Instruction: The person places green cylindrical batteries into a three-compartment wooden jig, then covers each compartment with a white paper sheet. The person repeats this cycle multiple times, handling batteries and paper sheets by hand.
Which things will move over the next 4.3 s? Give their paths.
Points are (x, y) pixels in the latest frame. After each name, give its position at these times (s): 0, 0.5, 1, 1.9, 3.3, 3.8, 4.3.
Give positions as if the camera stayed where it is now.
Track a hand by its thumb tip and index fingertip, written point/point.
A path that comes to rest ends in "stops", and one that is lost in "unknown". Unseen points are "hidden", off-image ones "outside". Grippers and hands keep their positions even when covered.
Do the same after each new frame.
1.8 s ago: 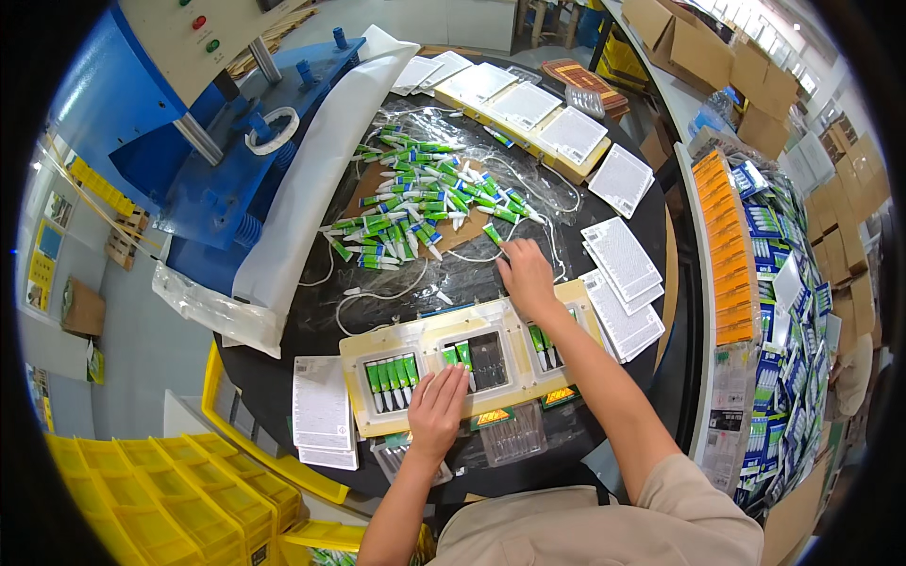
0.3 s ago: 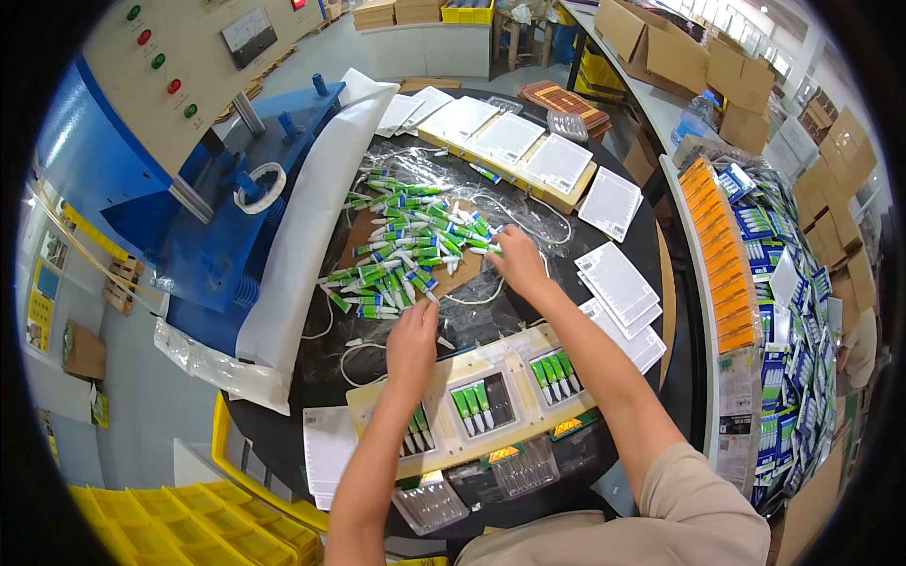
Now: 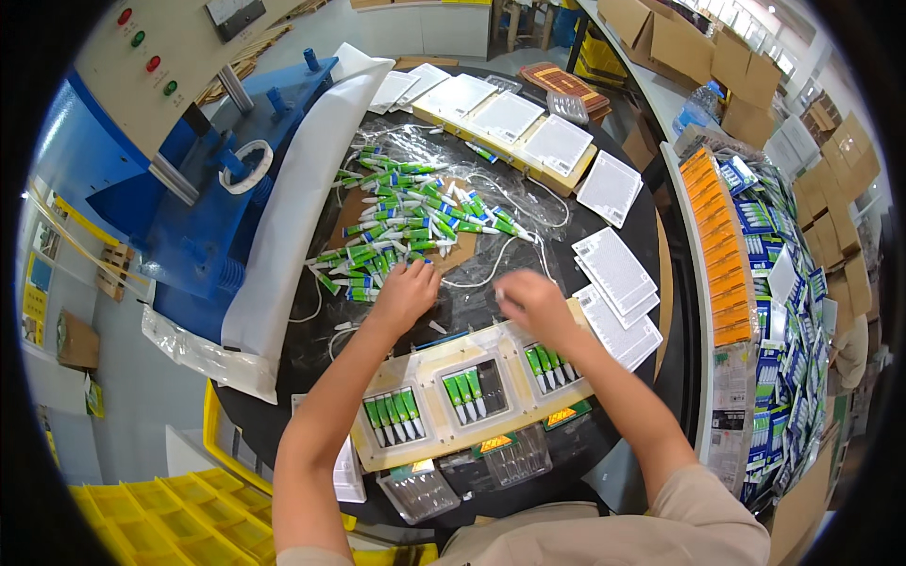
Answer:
green and white tube: (416, 262) (484, 377) stops
green and white tube: (501, 294) (493, 373) (512, 363) (495, 376) (489, 370) (495, 381) (495, 381)
left hand: (426, 289)/(431, 280) (479, 407)/(487, 394) (495, 411)/(502, 395) (492, 422)/(475, 389) (489, 421)/(472, 388) (488, 421)/(466, 388) (484, 425)/(461, 392)
right hand: (503, 305)/(500, 292) (509, 391)/(498, 378) (525, 375)/(516, 363) (509, 410)/(501, 397) (490, 408)/(482, 382) (492, 405)/(486, 378) (521, 406)/(517, 386)

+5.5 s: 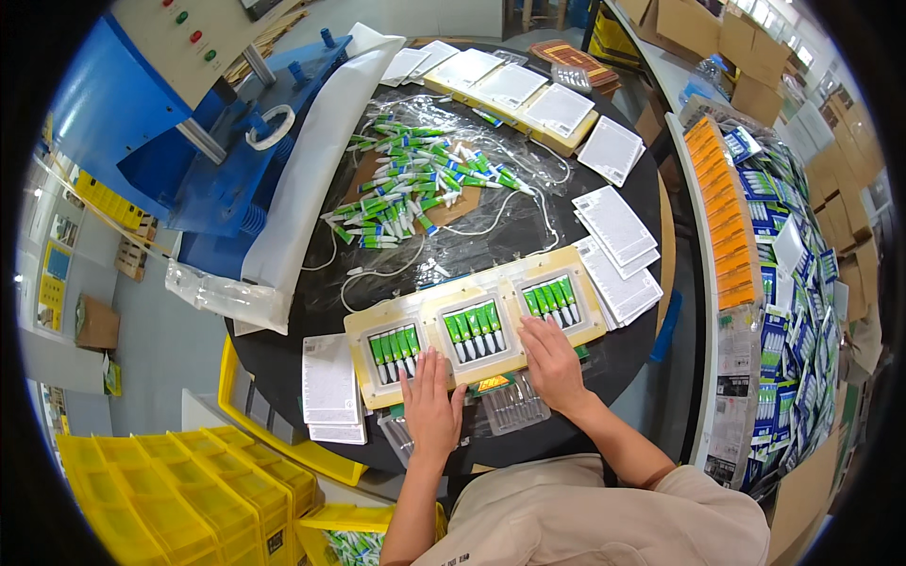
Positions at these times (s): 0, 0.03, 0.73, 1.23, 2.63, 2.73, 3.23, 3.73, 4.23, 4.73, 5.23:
white printed backing card: (616, 225) (616, 225) (616, 225) (617, 224) (473, 339) (473, 343) (477, 337) (474, 330) stops
white printed backing card: (330, 379) (330, 379) (330, 379) (330, 379) (328, 370) (359, 369) (399, 359) stops
left hand: (457, 387)/(438, 356) (460, 387)/(442, 356) (473, 377)/(455, 341) outside (339, 414)/(328, 385) (378, 418)/(374, 389) (435, 406)/(424, 376) (426, 413)/(417, 375) (502, 392)/(495, 355) (542, 365)/(537, 316) (539, 372)/(528, 324)
right hand: (528, 351)/(522, 331) (528, 353)/(522, 333) (534, 380)/(528, 360) (648, 264)/(645, 236) (501, 384)/(489, 360) (503, 388)/(491, 362) (501, 381)/(492, 353) (646, 300)/(629, 266) (643, 307)/(626, 281) (550, 324)/(535, 296) (545, 325)/(534, 300)

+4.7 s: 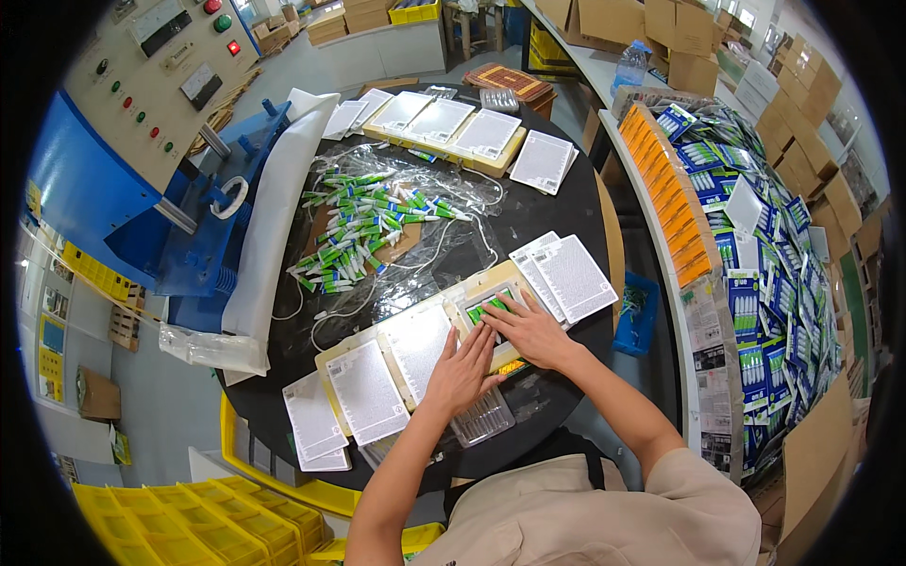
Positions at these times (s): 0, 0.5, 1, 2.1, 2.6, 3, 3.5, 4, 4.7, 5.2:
white printed backing card: (420, 347) (420, 347) (420, 347) (420, 347) (420, 347) (420, 347) (420, 347) (420, 347) (419, 356) (291, 370)
right hand: (506, 336)/(486, 313) (502, 338)/(486, 316) (511, 333)/(498, 313) (514, 334)/(501, 312) (522, 324)/(511, 301) (522, 326)/(508, 304) (515, 334)/(504, 307) (509, 331)/(502, 302) (507, 329)/(506, 300) (482, 359)/(473, 339)

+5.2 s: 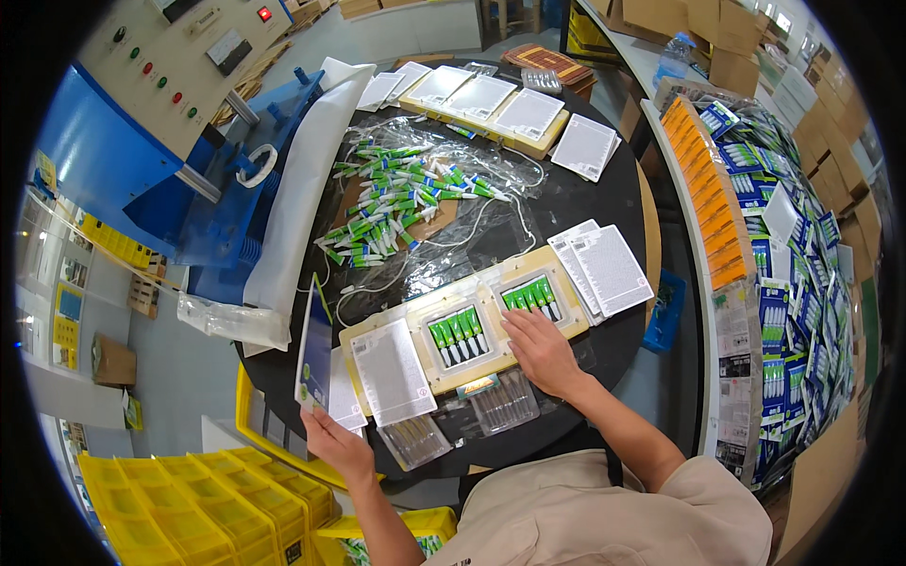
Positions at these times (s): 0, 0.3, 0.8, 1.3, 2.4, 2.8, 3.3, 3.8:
white printed backing card: (314, 347) (343, 351) (352, 345) (438, 331) (459, 333) stops
white printed backing card: (613, 270) (613, 270) (613, 270) (606, 268) (528, 309) stops
round black turntable: (444, 255) (444, 255) (444, 255) (444, 255) (444, 255) (444, 255) (444, 255) (427, 239)
left hand: (314, 408)/(314, 398) (346, 411)/(335, 386) (353, 407)/(342, 379) (436, 383)/(435, 353) (490, 388)/(472, 353) (504, 379)/(492, 335) (385, 374)/(367, 350) (354, 492)/(369, 479)
right hand: (513, 345)/(505, 325) (501, 346)/(493, 325) (541, 344)/(529, 317) (631, 301)/(621, 275) (550, 345)/(535, 309) (523, 333)/(510, 298) (621, 220)/(628, 205) (644, 274)/(642, 272)

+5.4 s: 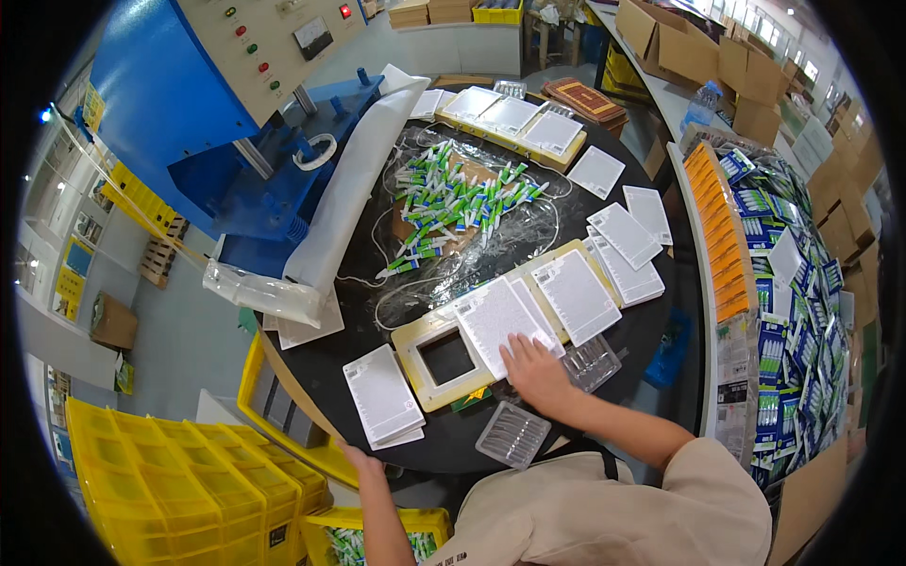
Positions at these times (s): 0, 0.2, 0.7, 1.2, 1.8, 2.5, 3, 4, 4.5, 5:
sealed blister pack with white back: (495, 324) (488, 322) (542, 302) (526, 286) (792, 296) hidden hidden hidden hidden hidden
sealed blister pack with white back: (535, 314) (530, 319) (576, 300) (554, 290) (787, 297) hidden hidden hidden hidden hidden
sealed blister pack with white back: (576, 296) (576, 296) (576, 296) (565, 286) (780, 299) hidden hidden hidden hidden hidden
clear plastic blister tray: (512, 434) (512, 434) (512, 434) (512, 434) (512, 434) (512, 434) (468, 390) (434, 356) stops
clear plastic blister tray: (589, 364) (589, 364) (589, 364) (589, 364) (589, 364) (589, 364) (577, 370) (546, 403) (548, 386) (500, 328)
left hand: (332, 438)/(348, 420) (329, 435)/(345, 418) (514, 459)/(503, 448) (471, 438)/(471, 435) (473, 434)/(468, 429) (453, 447)/(454, 440) (448, 416)/(445, 410) (534, 444)/(515, 444) (539, 439)/(536, 430) (554, 424)/(551, 418)
right hand: (510, 373)/(503, 342) (507, 377)/(500, 347) (557, 356)/(554, 328) (546, 337)/(542, 311) (785, 341)/(780, 328) (544, 391)/(543, 375) (572, 401)/(570, 400) (538, 438)/(537, 434) (555, 395)/(553, 389) (503, 356)/(500, 352)

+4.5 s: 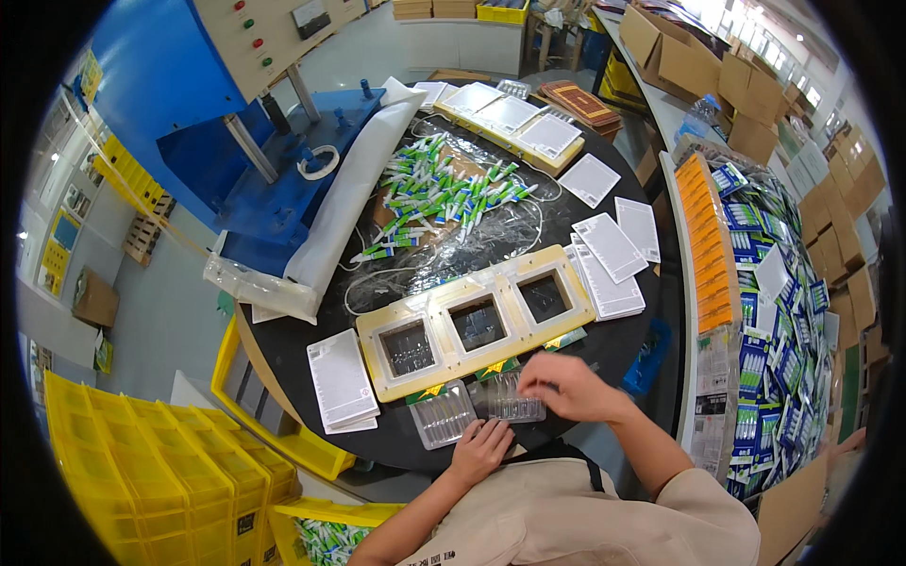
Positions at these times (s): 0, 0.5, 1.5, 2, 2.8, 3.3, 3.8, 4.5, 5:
clear plastic blister tray: (521, 385) (478, 323) stops
clear plastic blister tray: hidden (521, 390) (569, 339) (545, 299) stops
green and white tube: (371, 255) (371, 255) (371, 255) (371, 255) (367, 293) (390, 348) stops
green and white tube: hidden hidden hidden hidden (417, 259) (400, 345) stops
green and white tube: hidden hidden hidden hidden (369, 251) (369, 251) (368, 253) (407, 343) (406, 340)
left hand: (510, 439)/(508, 429) (527, 425)/(524, 418) (521, 424)/(507, 379) (516, 404)/(512, 384) (361, 313)/(359, 304) (401, 383)/(400, 362) (386, 346)/(378, 324) (369, 287)/(369, 277) (432, 379)/(428, 353)
right hand: (528, 395)/(526, 388) (478, 352)/(475, 348) (588, 346)/(587, 341) (567, 324)/(564, 319) (416, 271)/(413, 261) (415, 380)/(407, 360) (375, 258)/(376, 249) (428, 368)/(415, 359) (415, 249)/(412, 241)

